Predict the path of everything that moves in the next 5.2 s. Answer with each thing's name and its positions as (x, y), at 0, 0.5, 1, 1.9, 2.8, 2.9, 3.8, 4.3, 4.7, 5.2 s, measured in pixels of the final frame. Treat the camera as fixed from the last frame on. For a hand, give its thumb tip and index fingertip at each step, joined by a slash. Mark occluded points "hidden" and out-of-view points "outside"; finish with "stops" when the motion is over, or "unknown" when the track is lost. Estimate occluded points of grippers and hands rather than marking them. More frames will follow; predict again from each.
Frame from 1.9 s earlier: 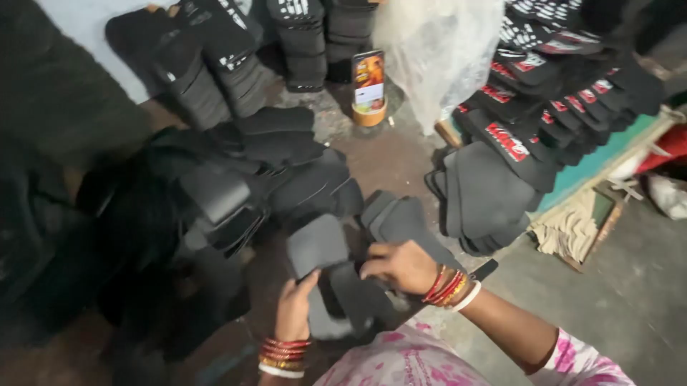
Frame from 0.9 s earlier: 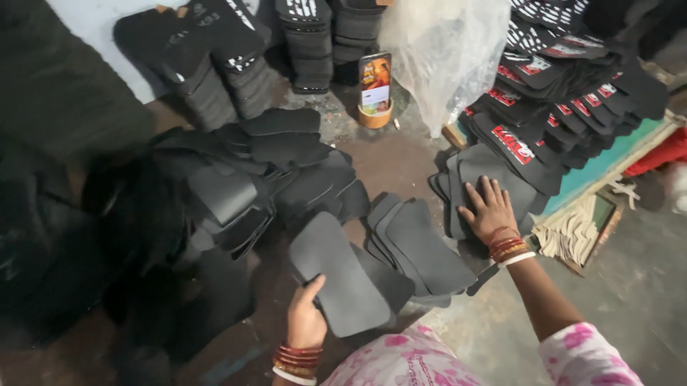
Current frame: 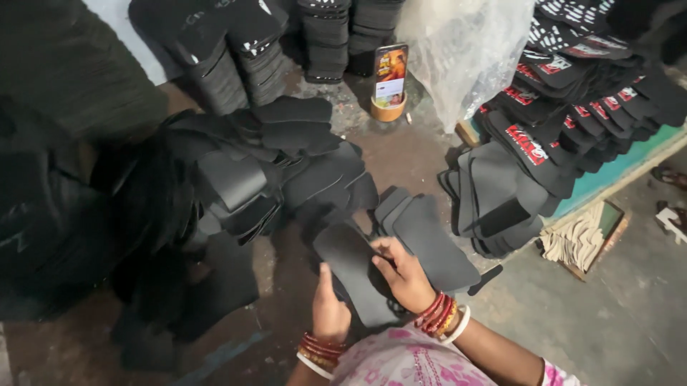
bunch of black cut fabric pieces: (354, 273) (355, 272) (342, 263) (348, 267) (341, 265) (341, 265) (333, 258) (331, 260) stops
black cut fabric piece: (357, 273) (401, 243) (423, 238) stops
black cut fabric piece: hidden hidden (354, 263) (500, 189) (501, 194) hidden hidden hidden hidden hidden
black cut fabric piece: hidden hidden hidden (352, 263) (411, 224) (481, 201) (499, 196) stops
black cut fabric piece: hidden hidden hidden hidden hidden hidden hidden hidden (347, 263) (351, 249)
left hand: (338, 300)/(325, 264) (336, 288)/(340, 268) (341, 271)/(340, 262) (333, 290)/(337, 275) (334, 274)/(331, 262) (334, 275)/(328, 260) (335, 271)/(327, 262) (330, 271)/(321, 262) (316, 281)/(312, 263) (329, 269)/(332, 261)
right hand: (376, 261)/(373, 247) (422, 231)/(415, 212) (380, 279)/(385, 257) (478, 211)/(492, 196) (439, 238)/(446, 221) (490, 215)/(492, 200) (356, 298)/(366, 254) (352, 306)/(356, 263) (385, 262)/(382, 252) (364, 297)/(373, 247)

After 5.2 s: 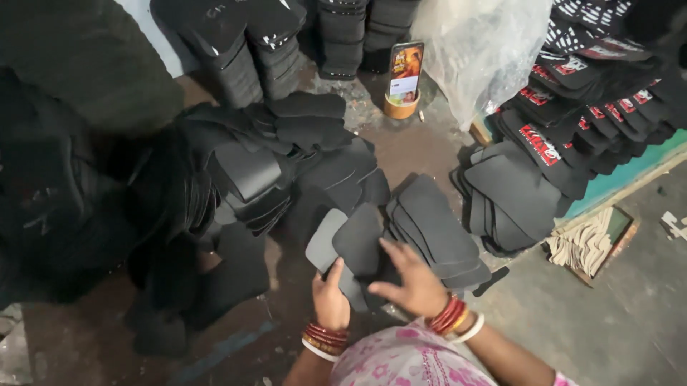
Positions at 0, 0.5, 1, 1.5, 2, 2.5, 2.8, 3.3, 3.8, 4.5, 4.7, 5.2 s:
bunch of black cut fabric pieces: (338, 255) (362, 265) (334, 236) (338, 238) (343, 243) (388, 232) (400, 230) (486, 207) (515, 203) stops
black cut fabric piece: (361, 241) (499, 212) (515, 204) (515, 204) hidden hidden hidden hidden hidden hidden hidden hidden
black cut fabric piece: hidden hidden (395, 247) (447, 232) stops
black cut fabric piece: hidden hidden hidden (366, 238) (501, 202) (522, 202) (522, 202) hidden hidden hidden hidden hidden
bunch of black cut fabric pieces: (341, 177) (341, 177) (341, 177) (341, 177) (341, 177) (341, 177) (341, 177) (341, 177) (341, 177) (338, 143) (331, 159) (324, 257)
left hand: (338, 261)/(340, 253) (350, 267)/(351, 266) (349, 263)/(346, 255) (346, 263)/(342, 252) (350, 268)/(348, 261) (387, 275)/(384, 276) (382, 274)/(376, 283) (385, 273)/(383, 256) (353, 209)/(347, 171) (342, 166)/(337, 150) (320, 179)/(315, 164) (297, 279)/(271, 266)
right hand: (373, 288)/(384, 240) (507, 217)/(533, 189) (409, 253)/(411, 243) (381, 289)/(390, 237) (515, 220)/(530, 196) (417, 267)/(413, 253) (418, 261)/(417, 231) (497, 220)/(509, 210) (499, 234)/(512, 213) (496, 257)/(493, 247) (476, 253)/(470, 244) (415, 251)/(408, 244)

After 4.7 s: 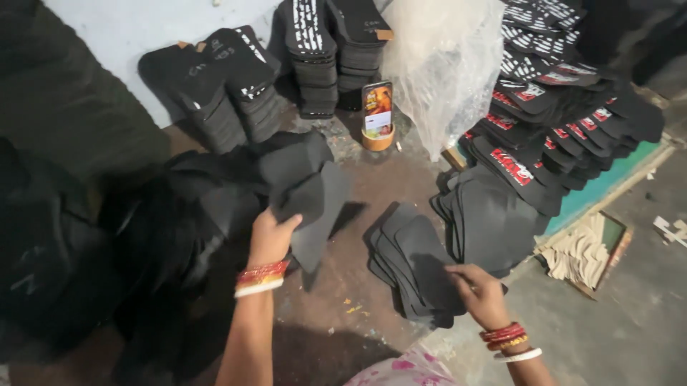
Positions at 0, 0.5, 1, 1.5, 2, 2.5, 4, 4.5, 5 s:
bunch of black cut fabric pieces: (306, 198) (306, 294) (307, 295) (317, 309) (336, 296) (309, 291) stops
black cut fabric piece: hidden (326, 298) (326, 298) (357, 322) (373, 303) (377, 265) (408, 248) hidden hidden
black cut fabric piece: hidden hidden hidden hidden hidden hidden (332, 282) (410, 258) (475, 229)
left hand: (299, 217)/(294, 203) (285, 317)/(258, 306) (257, 294)/(246, 292) (296, 287)/(295, 278) (326, 279)/(289, 250) (357, 295)/(342, 265) (316, 305)/(311, 287) (284, 290)/(279, 281) (289, 306)/(283, 294)
right hand: (457, 277)/(451, 267) (396, 280)/(388, 273) (390, 295)/(380, 289) (360, 299)/(354, 287) (377, 295)/(358, 272) (397, 276)/(409, 267) (391, 280)/(394, 246) (445, 264)/(441, 254) (415, 264)/(415, 242)

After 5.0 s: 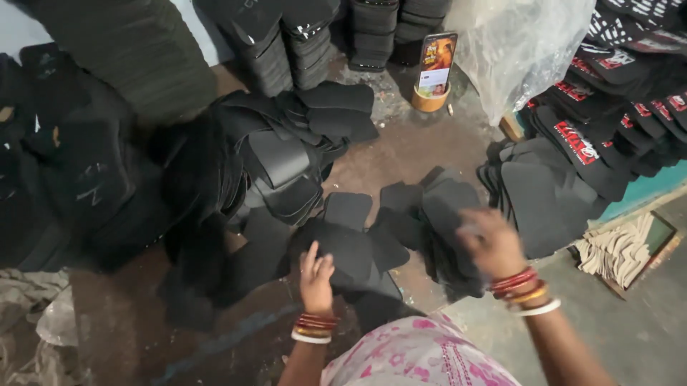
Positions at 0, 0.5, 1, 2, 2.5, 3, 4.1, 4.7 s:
bunch of black cut fabric pieces: (349, 247) (349, 247) (349, 247) (360, 241) (359, 248) (378, 246) (380, 243) (381, 241)
black cut fabric piece: (335, 252) (403, 232) (410, 238) (455, 216) stops
black cut fabric piece: hidden hidden hidden hidden hidden (386, 247) (529, 197) (555, 194)
left hand: (324, 259)/(318, 246) (370, 275)/(376, 273) (399, 265)/(395, 258) (358, 256)/(317, 224) (358, 290)/(361, 237) (369, 258)/(375, 231) (374, 268)/(378, 245) (371, 256)/(400, 254)
right hand: (460, 234)/(464, 211) (436, 248)/(427, 225) (440, 257)/(436, 232) (447, 233)/(445, 218) (391, 272)/(383, 232) (406, 253)/(405, 218) (549, 205)/(565, 185) (411, 277)/(411, 234)

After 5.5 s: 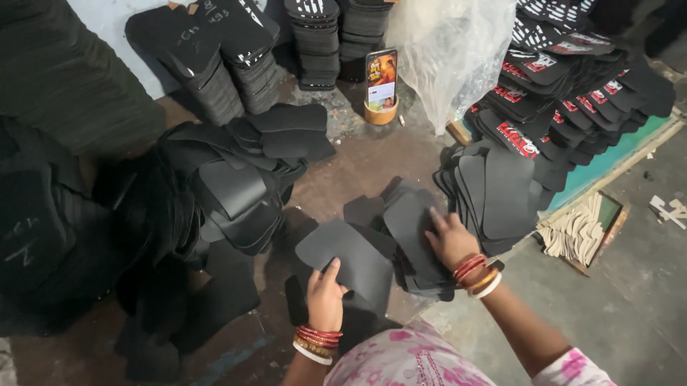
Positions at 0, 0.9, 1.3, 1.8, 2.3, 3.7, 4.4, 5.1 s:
black cut fabric piece: (346, 263) (429, 222) (488, 196) (488, 196) (488, 196) hidden hidden hidden
black cut fabric piece: hidden (363, 227) (363, 227) (349, 262) (377, 287) (490, 183) (490, 182) (489, 192)
black cut fabric piece: hidden (300, 259) (300, 259) (300, 259) (300, 259) (308, 265) (313, 262) (338, 269)
left hand: (335, 262)/(337, 256) (332, 262)/(330, 244) (330, 282)/(324, 271) (379, 296)/(338, 251) (349, 273)/(361, 273) (301, 281)/(288, 281) (316, 273)/(292, 261) (301, 281)/(314, 258)
right hand: (428, 233)/(433, 210) (475, 231)/(476, 214) (395, 244)/(395, 229) (355, 275)/(354, 257) (371, 265)/(368, 252) (490, 188)/(482, 172) (462, 199)/(474, 172) (373, 262)/(369, 261)

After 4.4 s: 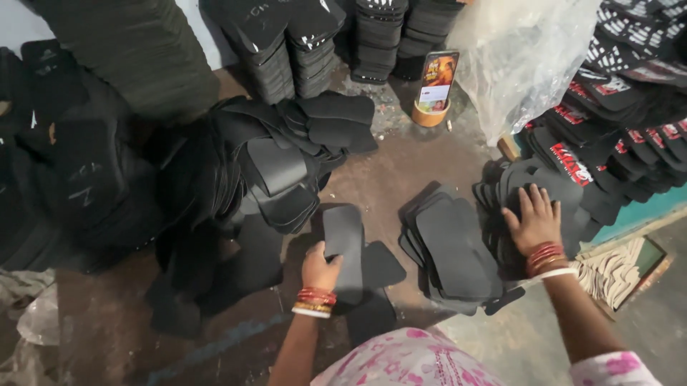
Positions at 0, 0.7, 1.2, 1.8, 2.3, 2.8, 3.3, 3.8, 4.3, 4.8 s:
black cut fabric piece: (343, 247) (374, 256) (361, 252) (519, 217) (542, 197) (539, 215) (539, 215) hidden hidden hidden
black cut fabric piece: hidden hidden hidden (372, 260) (383, 263) (393, 261) (454, 237) stops
black cut fabric piece: hidden hidden hidden hidden hidden (343, 244) (370, 248) (512, 215) (542, 210) (542, 210)
black cut fabric piece: hidden hidden hidden hidden hidden hidden (351, 273) (351, 273) (362, 260) (390, 255)
left hand: (342, 259)/(321, 243) (330, 262)/(346, 243) (363, 269)/(369, 261) (350, 275)/(357, 260) (350, 282)/(358, 265) (373, 268)/(376, 263) (376, 275)/(378, 266) (343, 269)/(338, 259) (360, 290)/(354, 247) (361, 249)/(359, 225)
right hand: (504, 212)/(522, 186) (404, 258)/(399, 256) (397, 270)/(400, 261) (527, 233)/(552, 210) (504, 211)/(525, 187) (417, 271)/(426, 261) (424, 276)/(426, 252) (518, 226)/(545, 196) (412, 274)/(406, 263) (416, 274)/(415, 255)

